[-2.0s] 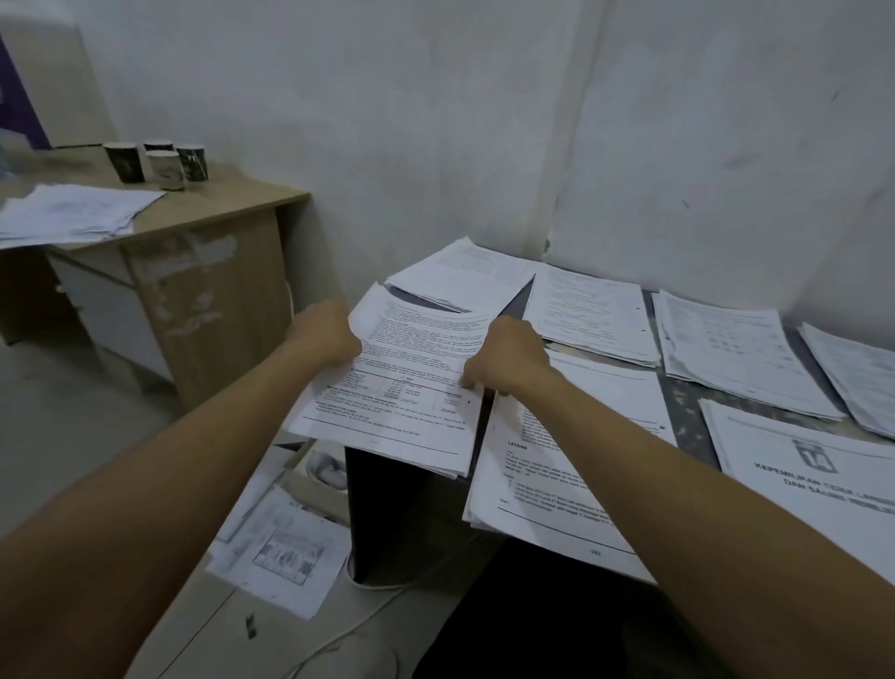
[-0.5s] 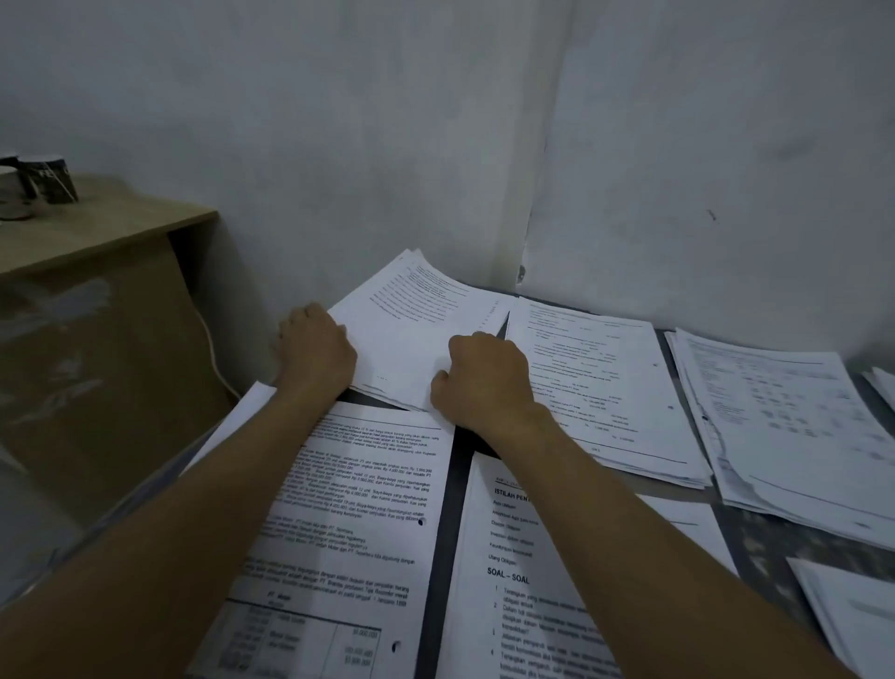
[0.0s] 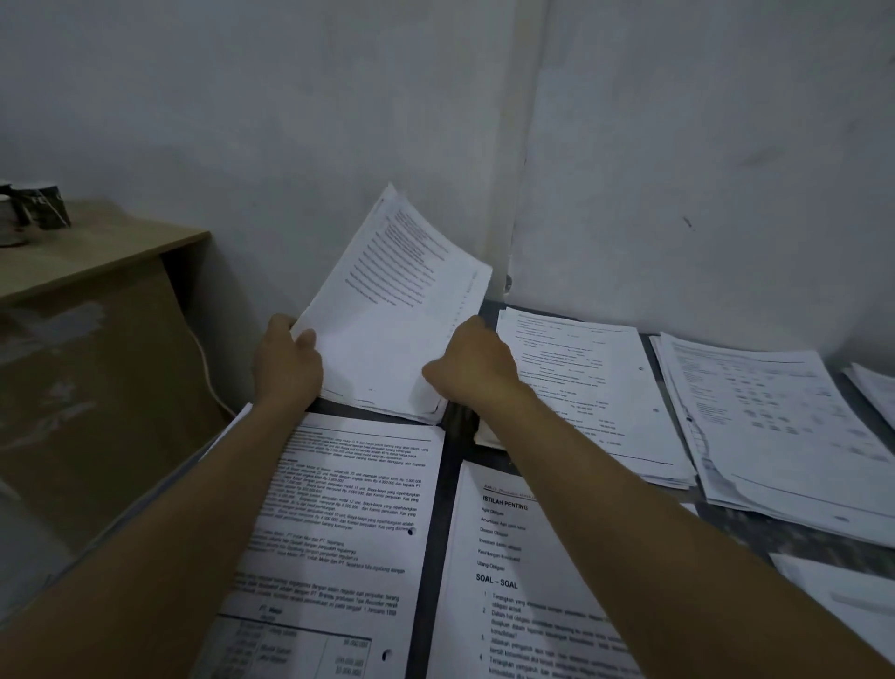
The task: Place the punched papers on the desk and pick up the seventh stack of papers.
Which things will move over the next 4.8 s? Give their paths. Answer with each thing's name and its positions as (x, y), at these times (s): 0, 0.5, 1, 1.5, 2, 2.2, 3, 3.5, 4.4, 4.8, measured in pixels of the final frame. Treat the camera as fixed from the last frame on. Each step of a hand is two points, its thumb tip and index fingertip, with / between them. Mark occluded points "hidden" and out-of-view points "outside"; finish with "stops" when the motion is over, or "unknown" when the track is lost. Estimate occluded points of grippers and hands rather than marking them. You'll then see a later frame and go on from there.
paper stack with contents page: (393, 311) (396, 260) (411, 250) (418, 214) (432, 200) (410, 250) (387, 240) (382, 262) (370, 257) (388, 224)
left hand: (305, 330)/(299, 326) (307, 310)/(310, 310) (342, 308)/(342, 322) (353, 197)/(339, 182) (353, 185)/(347, 170) (355, 212)/(341, 186) (341, 214)/(327, 197) (335, 238)/(324, 221) (335, 256)/(319, 231) (356, 223)/(341, 193)
right hand: (430, 367)/(457, 344) (455, 288)/(458, 270) (489, 273)/(488, 254) (495, 270)/(499, 240) (502, 247)/(516, 212) (482, 259)/(488, 226) (480, 273)/(472, 249) (479, 303)/(480, 283) (449, 297)/(449, 275) (463, 261)/(466, 241)

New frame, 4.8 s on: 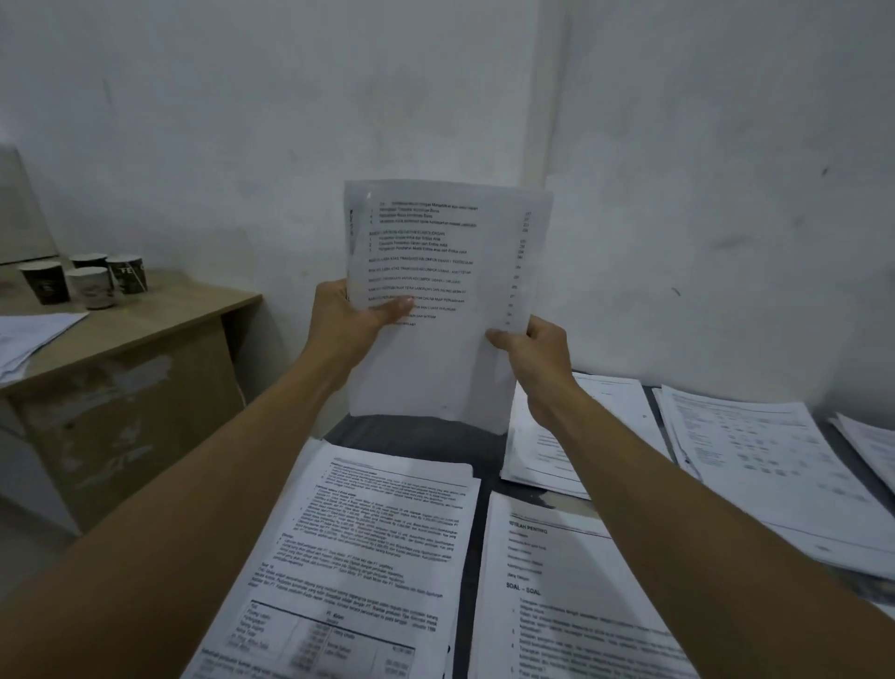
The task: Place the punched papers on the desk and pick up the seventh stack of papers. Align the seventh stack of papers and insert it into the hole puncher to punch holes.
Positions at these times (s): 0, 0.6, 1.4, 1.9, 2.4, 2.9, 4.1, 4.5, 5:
paper stack with contents page: (439, 304) (831, 318) outside outside outside outside outside outside outside
left hand: (413, 301)/(402, 279) (772, 326)/(745, 294) outside outside outside outside outside outside outside
right hand: (491, 327)/(494, 312) outside outside outside outside outside outside outside outside

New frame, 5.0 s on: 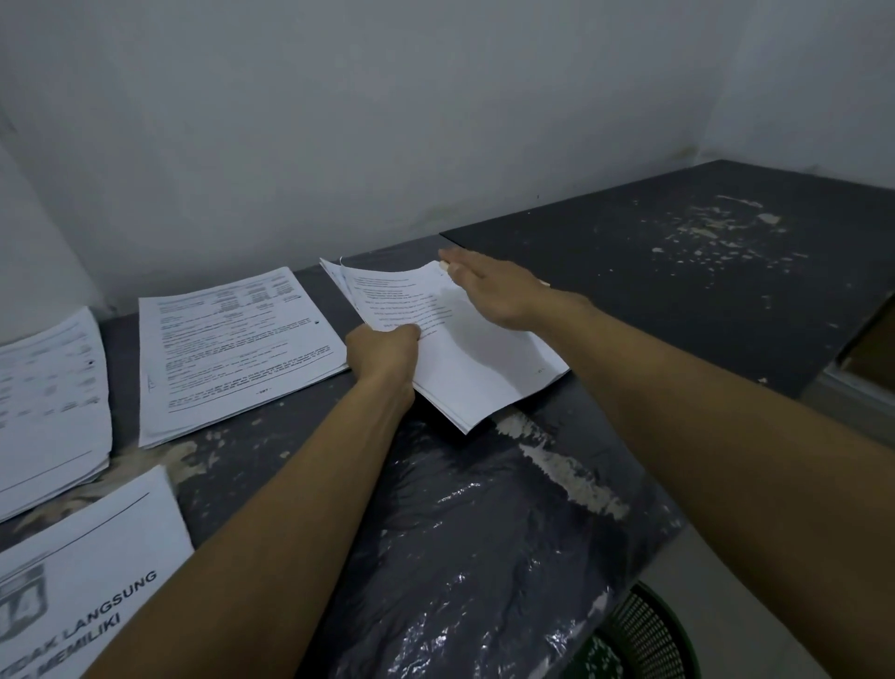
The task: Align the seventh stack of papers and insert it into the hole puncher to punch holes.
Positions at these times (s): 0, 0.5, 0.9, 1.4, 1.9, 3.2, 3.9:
paper stack with contents page: (450, 342) (446, 340) (437, 345) (447, 338) (448, 335) (247, 363) outside
left hand: (414, 329)/(402, 319) (414, 327)/(399, 319) (413, 328)/(400, 317) (412, 327)/(397, 318) (414, 329)/(399, 321) (162, 340)/(148, 321) outside
right hand: (455, 263)/(445, 250) (454, 268)/(445, 252) (448, 301)/(442, 273) (456, 261)/(446, 248) (465, 233)/(452, 229) (323, 303)/(343, 293) outside

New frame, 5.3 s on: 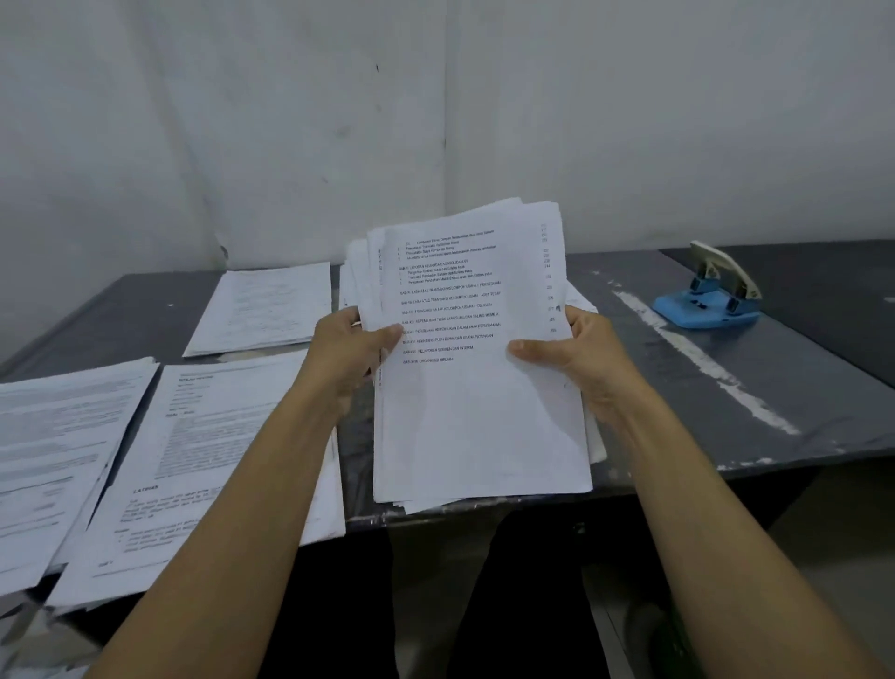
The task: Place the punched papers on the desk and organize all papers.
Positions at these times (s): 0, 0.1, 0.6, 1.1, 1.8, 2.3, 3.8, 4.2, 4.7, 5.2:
paper stack with contents page: (475, 353) (474, 314) (470, 274) (480, 268) (477, 280) (458, 287) (456, 285) (456, 281) (364, 283) (251, 411)
left hand: (402, 328)/(395, 313) (396, 290)/(386, 270) (411, 230)/(400, 210) (439, 214)/(419, 192) (449, 192)/(421, 176) (426, 228)/(402, 209) (415, 193)/(403, 182) (414, 180)/(396, 174) (294, 197)/(289, 193) (182, 370)/(179, 363)
right hand: (510, 350)/(516, 321) (515, 316)/(523, 287) (528, 257)/(539, 235) (543, 243)/(555, 226) (534, 238)/(540, 232) (515, 288)/(522, 271) (491, 162)/(548, 86) (503, 198)/(598, 127) (431, 252)/(428, 255) (312, 363)/(308, 367)

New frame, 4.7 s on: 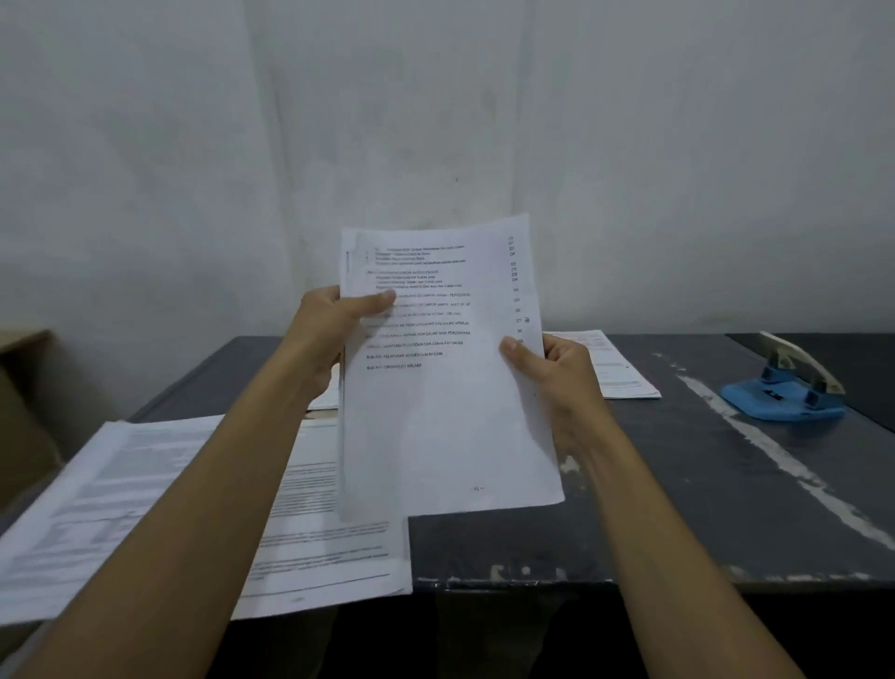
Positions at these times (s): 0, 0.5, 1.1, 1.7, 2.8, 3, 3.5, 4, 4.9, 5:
paper stack with contents page: (443, 365) (336, 469) (339, 500) (340, 504) (341, 495) (342, 492) (342, 493) (376, 392) (335, 456) (333, 473)
left hand: (396, 296)/(391, 291) (287, 428)/(284, 422) (279, 470)/(270, 463) (277, 476)/(258, 463) (291, 471)/(268, 467) (300, 475)/(243, 449) (308, 457)/(280, 443) (329, 358)/(318, 338) (287, 424)/(278, 407) (285, 450)/(276, 436)
right hand: (502, 342)/(499, 344) (391, 431)/(388, 434) (384, 470)/(388, 479) (366, 483)/(373, 470) (380, 473)/(384, 452) (383, 475)/(386, 453) (390, 470)/(390, 456) (425, 377)/(442, 354) (381, 408)/(393, 399) (382, 424)/(391, 417)

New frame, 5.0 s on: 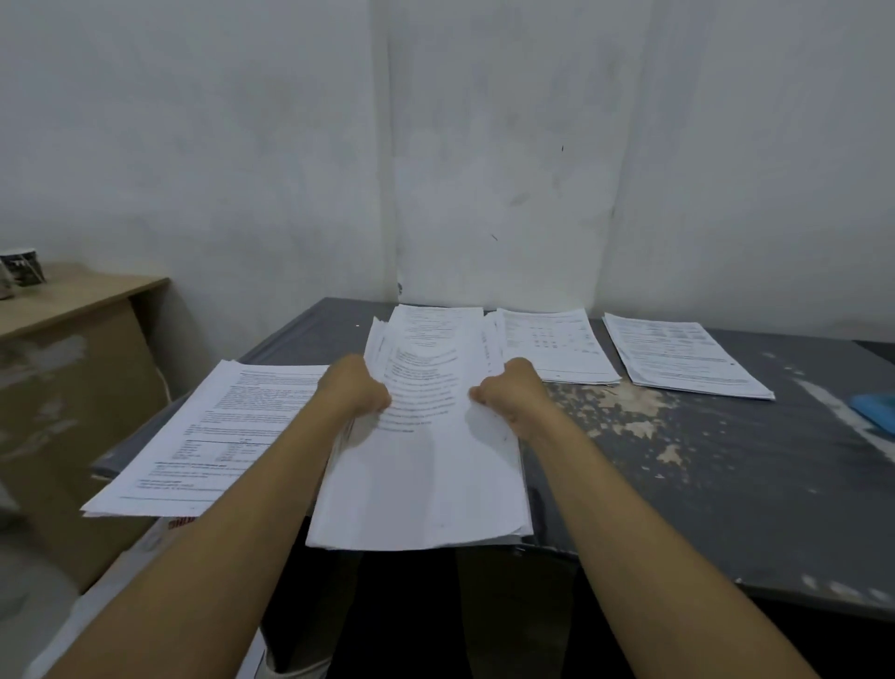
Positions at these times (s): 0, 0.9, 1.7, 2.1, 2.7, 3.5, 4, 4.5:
paper stack with contents page: (427, 430) (450, 369) (495, 329) (492, 328) (496, 329) (463, 377) (349, 395) (240, 420)
left hand: (384, 402)/(375, 389) (416, 335)/(400, 317) (453, 291)/(431, 270) (459, 287)/(432, 262) (457, 309)/(442, 293) (415, 336)/(416, 326) (301, 366)/(296, 365) (199, 393)/(184, 397)
right hand: (478, 388)/(487, 383) (497, 347)/(527, 330) (543, 303)/(552, 296) (551, 314)/(554, 298) (557, 331)/(552, 326) (519, 334)/(509, 331) (400, 361)/(398, 356) (294, 406)/(299, 397)

